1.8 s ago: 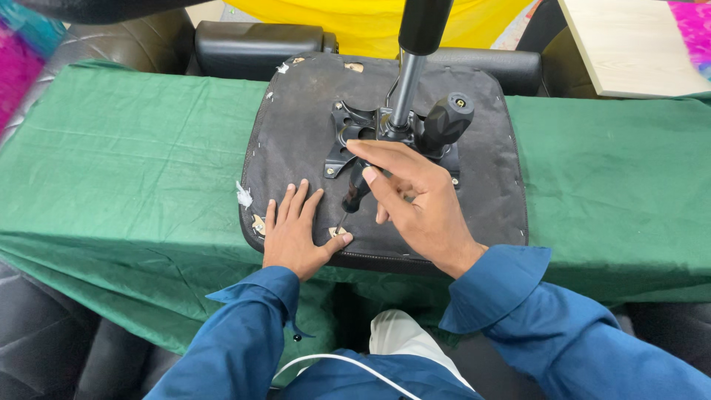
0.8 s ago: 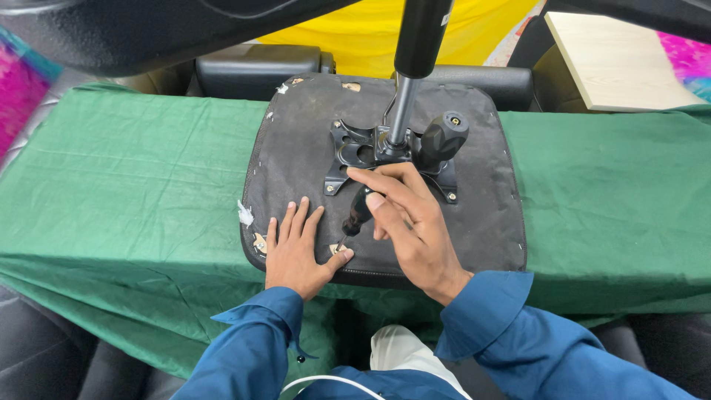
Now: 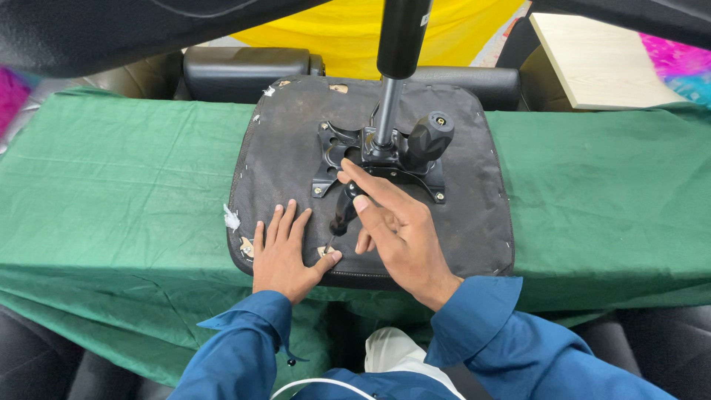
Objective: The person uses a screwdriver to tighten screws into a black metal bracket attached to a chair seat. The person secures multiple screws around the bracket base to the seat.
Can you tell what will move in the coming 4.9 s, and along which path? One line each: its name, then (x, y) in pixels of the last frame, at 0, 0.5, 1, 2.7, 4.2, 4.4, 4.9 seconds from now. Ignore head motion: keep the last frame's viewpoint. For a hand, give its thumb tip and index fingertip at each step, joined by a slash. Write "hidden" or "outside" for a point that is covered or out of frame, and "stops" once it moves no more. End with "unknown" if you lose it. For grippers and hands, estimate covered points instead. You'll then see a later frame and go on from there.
right hand: (359, 205)/(346, 167) (359, 203)/(346, 161) (361, 211)/(342, 178) (350, 205)/(336, 177) (347, 206)/(339, 180) (355, 207)/(340, 181) (349, 204)/(338, 174)

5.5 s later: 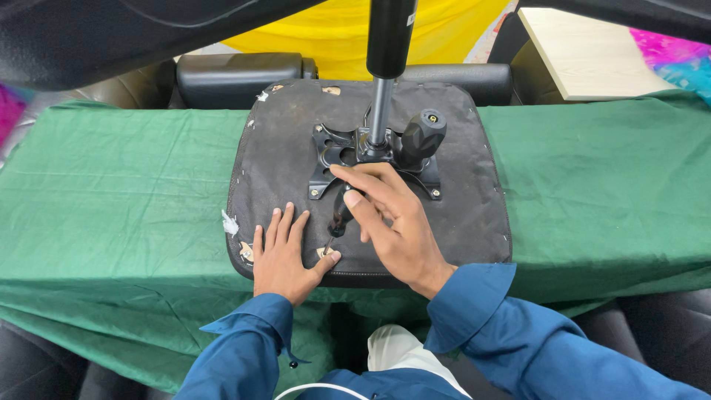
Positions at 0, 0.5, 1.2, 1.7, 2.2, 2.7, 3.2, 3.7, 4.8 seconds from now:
right hand: (351, 201)/(335, 170) (340, 211)/(332, 183) (353, 207)/(339, 176) (344, 210)/(336, 179) (346, 209)/(336, 179) (353, 207)/(339, 168) (356, 204)/(341, 164) (357, 203)/(343, 171) (342, 206)/(333, 175)

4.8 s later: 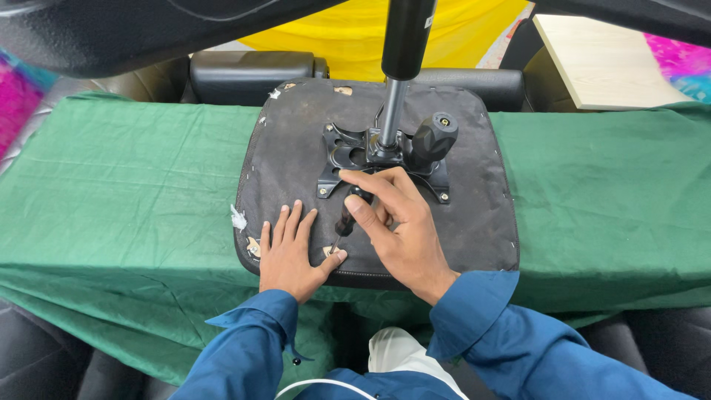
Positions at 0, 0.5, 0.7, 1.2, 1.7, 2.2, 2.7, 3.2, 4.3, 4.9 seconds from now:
black-handled screwdriver: (347, 220) (345, 220) (348, 217) (346, 221) (341, 223) (338, 226) (338, 224) (352, 217) (400, 206) (400, 206)
right hand: (353, 205)/(345, 174) (349, 206)/(343, 174) (354, 202)/(348, 167) (347, 203)/(341, 173) (342, 212)/(336, 175) (340, 221)/(336, 181) (340, 220)/(331, 176) (354, 202)/(364, 172) (487, 186)/(490, 181) (518, 206)/(513, 181)

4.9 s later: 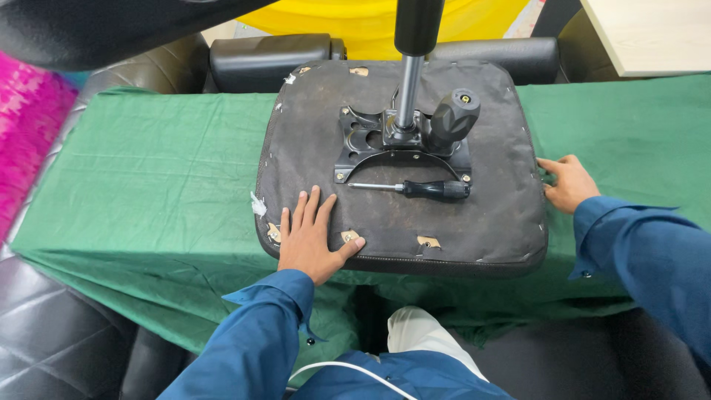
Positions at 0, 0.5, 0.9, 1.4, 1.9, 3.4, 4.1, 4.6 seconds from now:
left hand: (362, 245)/(330, 196) (363, 244)/(331, 195) (365, 244)/(332, 195) (365, 244)/(333, 196) (363, 242)/(331, 194) (363, 243)/(330, 194) (362, 243)/(330, 196) (357, 230)/(328, 194)
right hand: (542, 187)/(538, 160) (547, 192)/(544, 172) (537, 190)/(536, 172) (543, 183)/(544, 174) (547, 193)/(556, 174) (570, 206)/(570, 197) (513, 188)/(510, 181) (530, 166)/(524, 163)

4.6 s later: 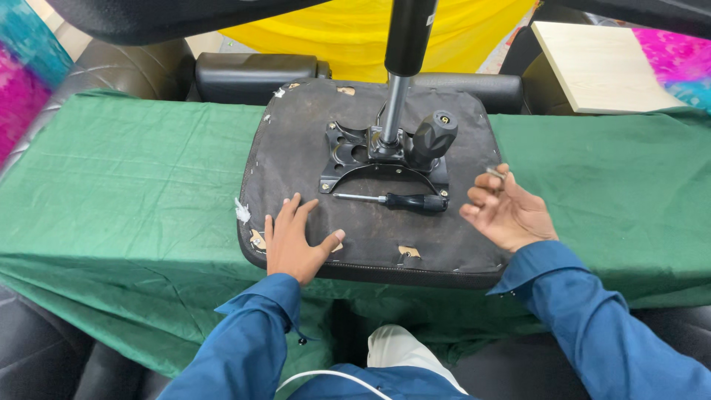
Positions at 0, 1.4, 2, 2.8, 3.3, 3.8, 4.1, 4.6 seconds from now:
black-handled screwdriver: (397, 201) (397, 201) (396, 196) (456, 198) (462, 190) (447, 201) (445, 202) (437, 207)
small metal screw: (495, 173) (408, 245) stops
left hand: (343, 237)/(314, 201) (407, 257)/(401, 253) (413, 257)/(408, 239) (418, 253)/(409, 245) stops
right hand: (507, 178)/(501, 175) (414, 248)/(413, 240) (425, 210)/(432, 184) (510, 166)/(486, 180) (467, 159)/(499, 126) (448, 180)/(477, 144) (445, 183)/(475, 146) (446, 194)/(455, 155)

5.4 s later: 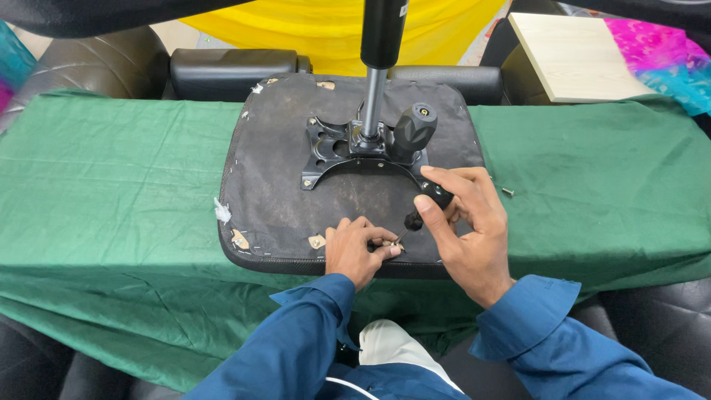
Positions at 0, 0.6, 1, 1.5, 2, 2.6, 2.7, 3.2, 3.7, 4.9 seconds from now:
right hand: (422, 203)/(426, 169) (433, 206)/(431, 167) (425, 202)/(424, 176) (423, 198)/(428, 174) (424, 203)/(426, 173) (428, 207)/(431, 176) (431, 207)/(431, 174) (430, 210)/(427, 171) (438, 207)/(432, 170) (423, 207)/(422, 176)

